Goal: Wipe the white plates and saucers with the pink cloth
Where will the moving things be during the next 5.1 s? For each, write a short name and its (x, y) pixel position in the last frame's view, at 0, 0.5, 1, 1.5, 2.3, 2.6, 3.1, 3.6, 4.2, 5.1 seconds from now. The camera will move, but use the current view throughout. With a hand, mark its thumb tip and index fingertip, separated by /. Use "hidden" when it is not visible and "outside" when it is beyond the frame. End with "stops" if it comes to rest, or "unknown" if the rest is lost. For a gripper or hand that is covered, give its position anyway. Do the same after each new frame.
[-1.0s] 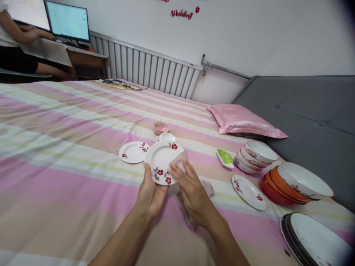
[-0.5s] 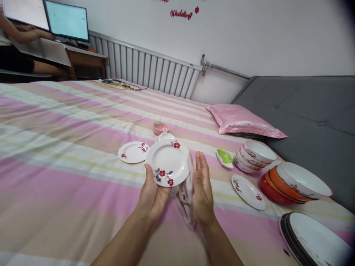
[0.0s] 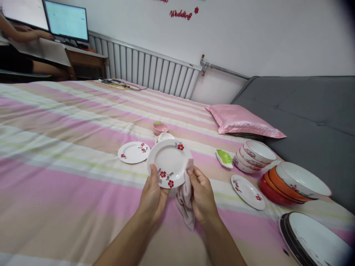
small white plate with red flowers: (170, 164) (172, 169) (172, 181) (171, 199) (170, 218) (182, 177) (176, 169) (175, 174) (173, 200) (178, 173)
pink cloth: (186, 195) (188, 198) (190, 201) (196, 204) (196, 212) (196, 203) (191, 201) (194, 201) (198, 203) (195, 202)
left hand: (155, 164)/(162, 158) (162, 163)/(169, 160) (166, 167)/(169, 179) (172, 178)/(171, 192) (177, 190)/(175, 205) (169, 169)/(179, 172) (182, 178)/(177, 168) (177, 185)/(174, 178) (165, 214)/(169, 193) (185, 180)/(178, 167)
right hand: (188, 169)/(185, 166) (191, 169)/(188, 165) (189, 171)/(186, 167) (185, 180)/(179, 176) (179, 192)/(173, 191) (198, 168)/(197, 167) (194, 168)/(192, 165) (193, 170)/(191, 165) (187, 185)/(184, 183) (195, 168)/(195, 165)

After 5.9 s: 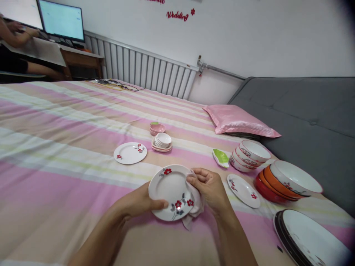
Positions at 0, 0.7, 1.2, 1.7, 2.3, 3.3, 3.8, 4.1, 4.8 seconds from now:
small white plate with red flowers: (174, 193) (181, 190) (169, 168) (157, 160) (173, 178) (166, 171) (171, 174) (170, 172) (166, 170)
pink cloth: (196, 205) (192, 217) (190, 199) (189, 197) (195, 206) (194, 193) (184, 204) (187, 203) (182, 201)
left hand: (170, 207)/(174, 181) (179, 196)/(181, 181) (170, 176)/(167, 163) (160, 168)/(157, 159) (161, 173)/(156, 154) (161, 166)/(162, 160) (168, 169)/(172, 167) (166, 168)/(170, 166) (162, 166)/(164, 162)
right hand: (188, 177)/(187, 173) (192, 173)/(190, 165) (192, 170)/(186, 164) (193, 171)/(189, 172) (193, 173)/(185, 168) (201, 170)/(207, 163) (181, 186)/(174, 179) (182, 185)/(185, 181) (185, 182)/(175, 172)

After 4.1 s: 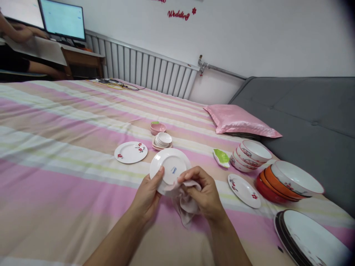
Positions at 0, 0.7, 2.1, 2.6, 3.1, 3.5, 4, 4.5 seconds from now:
small white plate with red flowers: (170, 171) (167, 170) (162, 165) (161, 166) (161, 170) (163, 172) (165, 173) (167, 175)
pink cloth: (187, 202) (182, 200) (231, 207) (201, 211) (196, 212) (197, 212) (189, 215) (201, 210)
left hand: (166, 167)/(170, 165) (162, 166)/(165, 161) (154, 161)/(160, 159) (155, 162)/(159, 159) (155, 164)/(159, 161) (158, 166)/(161, 164) (160, 166)/(167, 166) (161, 169)/(166, 164)
right hand: (183, 184)/(185, 180) (185, 181)/(175, 171) (289, 167)/(286, 164) (205, 164)/(205, 158) (183, 176)/(191, 169) (199, 169)/(197, 170) (171, 190)/(169, 179) (164, 187)/(162, 166)

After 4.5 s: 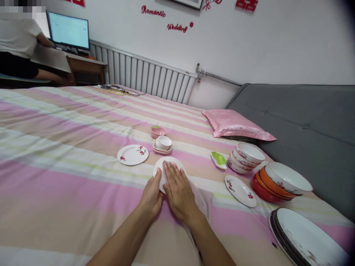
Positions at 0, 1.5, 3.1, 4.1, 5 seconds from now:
small white plate with red flowers: (168, 174) outside (163, 241) (158, 231) (162, 223)
pink cloth: (200, 205) outside (211, 246) (211, 226) (201, 228)
left hand: (162, 168)/(168, 165) (144, 265)/(155, 255) (149, 232)/(156, 224) (147, 230)/(150, 213) (153, 217)/(158, 210)
right hand: (165, 185)/(164, 166) outside/(160, 265) (199, 257)/(180, 251) (204, 251)/(183, 244) (210, 238)/(197, 226)

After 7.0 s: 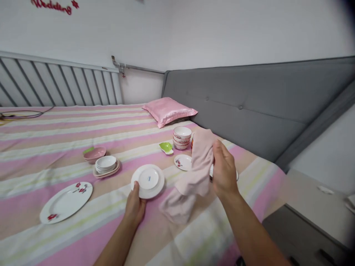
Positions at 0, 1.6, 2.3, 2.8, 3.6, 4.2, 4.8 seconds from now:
small white plate with red flowers: (148, 181) (142, 176) (147, 173) (149, 174) (146, 177) (144, 179) (158, 176)
pink cloth: (192, 177) (167, 189) (164, 188) (165, 188) (163, 188) (169, 192) (164, 195)
left hand: (138, 181)/(142, 176) (137, 178)/(145, 174) (137, 180)/(145, 175) (139, 180)/(145, 174) (141, 179)/(150, 178) (127, 179)/(141, 171) (142, 176)/(148, 173)
right hand: (212, 144)/(201, 141) (142, 185)/(149, 168) (133, 199)/(139, 177) (137, 191)/(138, 174) (149, 169)/(150, 158) (158, 169)/(153, 169) (174, 169)/(169, 169)

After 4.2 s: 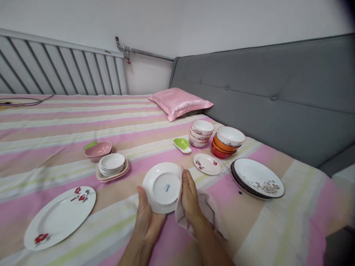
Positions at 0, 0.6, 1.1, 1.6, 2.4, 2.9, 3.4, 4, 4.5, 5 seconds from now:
small white plate with red flowers: (165, 188) (184, 184) (174, 199) (171, 188) (174, 206) (174, 202) (164, 194) (184, 191) (177, 206) (171, 194)
pink cloth: (204, 210) (191, 209) (210, 212) (209, 219) (201, 226) (200, 227) (205, 211) (200, 223) (202, 224) (195, 217)
left hand: (141, 186)/(158, 175) (165, 185)/(172, 181) (164, 184)/(164, 183) (154, 188)/(164, 180) (174, 195)/(168, 191) (173, 190)/(166, 185) (158, 186)/(154, 183) (170, 186)/(174, 189) (180, 196)/(178, 196) (170, 188)/(167, 182)
right hand: (184, 174)/(176, 173) (203, 174)/(193, 172) (187, 179)/(186, 192) (192, 183)/(182, 182) (183, 181)/(182, 193) (187, 178)/(182, 186) (181, 181)/(173, 180) (197, 173)/(188, 171) (187, 181)/(179, 184) (186, 179)/(179, 174)

